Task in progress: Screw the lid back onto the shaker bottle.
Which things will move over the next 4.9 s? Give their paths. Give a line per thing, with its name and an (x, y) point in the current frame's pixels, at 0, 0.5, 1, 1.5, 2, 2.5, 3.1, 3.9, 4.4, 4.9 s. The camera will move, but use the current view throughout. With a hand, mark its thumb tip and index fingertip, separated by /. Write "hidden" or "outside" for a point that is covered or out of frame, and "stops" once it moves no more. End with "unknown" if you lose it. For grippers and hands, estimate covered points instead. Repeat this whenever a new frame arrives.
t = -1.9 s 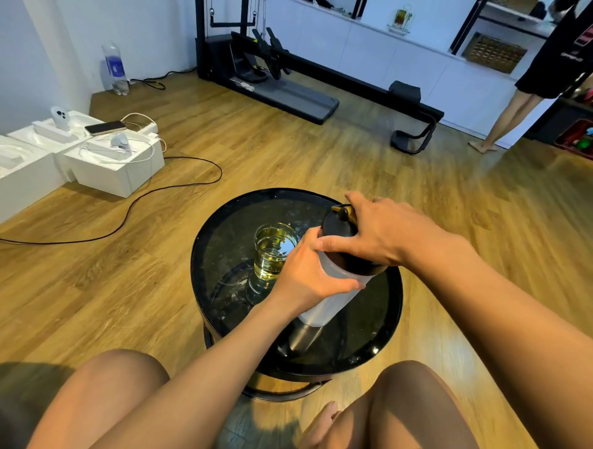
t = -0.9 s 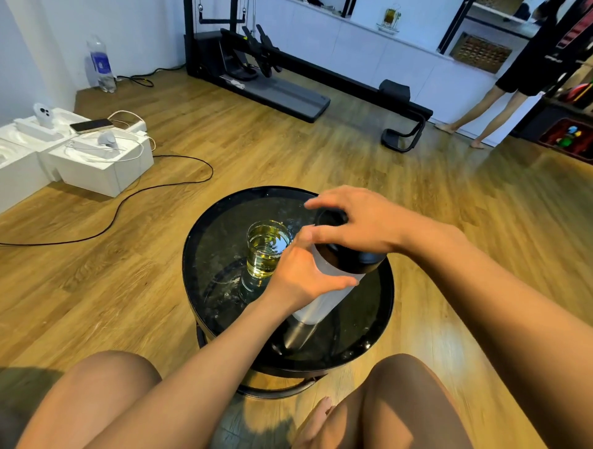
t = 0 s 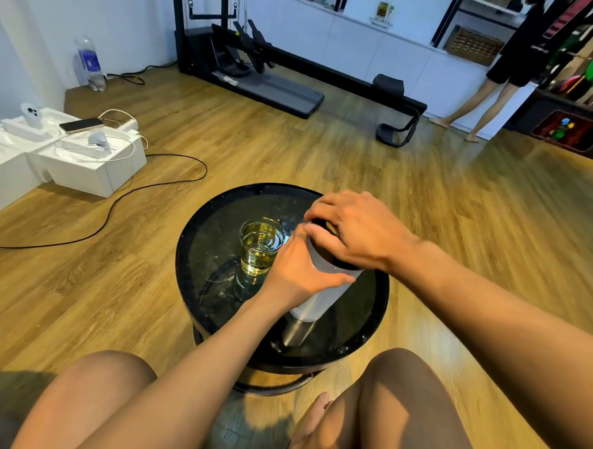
right hand: (305, 218)/(309, 218) (299, 209)/(315, 203) (310, 210)/(315, 193) (316, 205)/(318, 188) (331, 201)/(317, 204) (306, 197)/(316, 203) (307, 209)/(324, 194) (309, 208)/(305, 202) (328, 201)/(310, 209) (316, 218)/(305, 228)

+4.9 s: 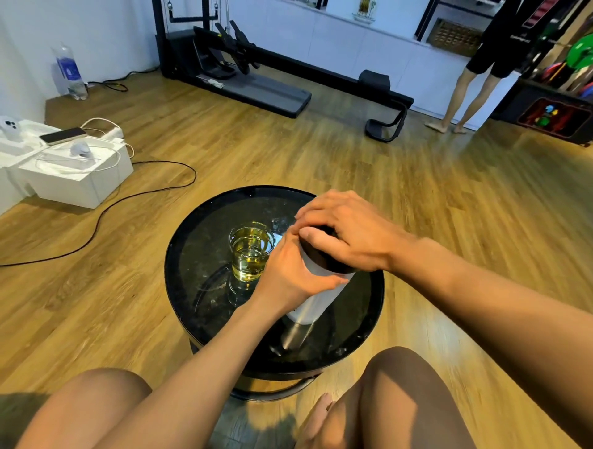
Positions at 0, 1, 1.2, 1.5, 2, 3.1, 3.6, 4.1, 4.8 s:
left hand: (344, 276)/(311, 225) (345, 276)/(311, 230) (344, 278)/(316, 238) (349, 279)/(314, 236) (348, 278)/(309, 227) (347, 278)/(314, 241) (349, 276)/(319, 237) (350, 280)/(322, 240) (349, 280)/(315, 238)
right hand: (302, 222)/(292, 232) (306, 224)/(295, 212) (296, 219)/(290, 200) (297, 216)/(294, 203) (298, 212)/(295, 224) (297, 223)/(304, 210) (290, 223)/(298, 218) (296, 242)/(297, 225) (300, 232)/(288, 215)

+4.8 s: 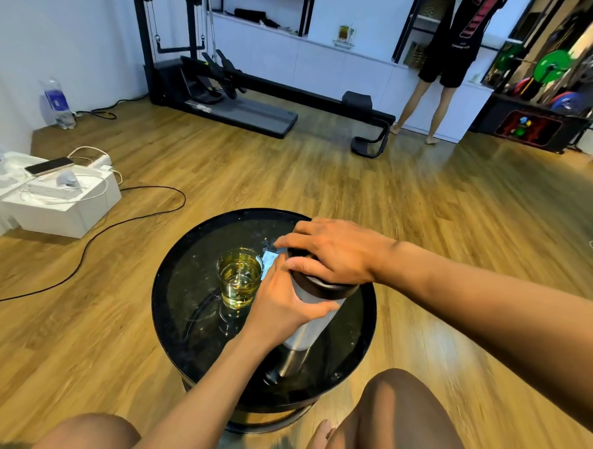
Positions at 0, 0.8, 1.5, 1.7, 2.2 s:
right hand: (286, 261)/(274, 242) (279, 252)/(285, 242) (283, 237)/(295, 239) (284, 236)/(296, 237) (286, 236)/(300, 235)

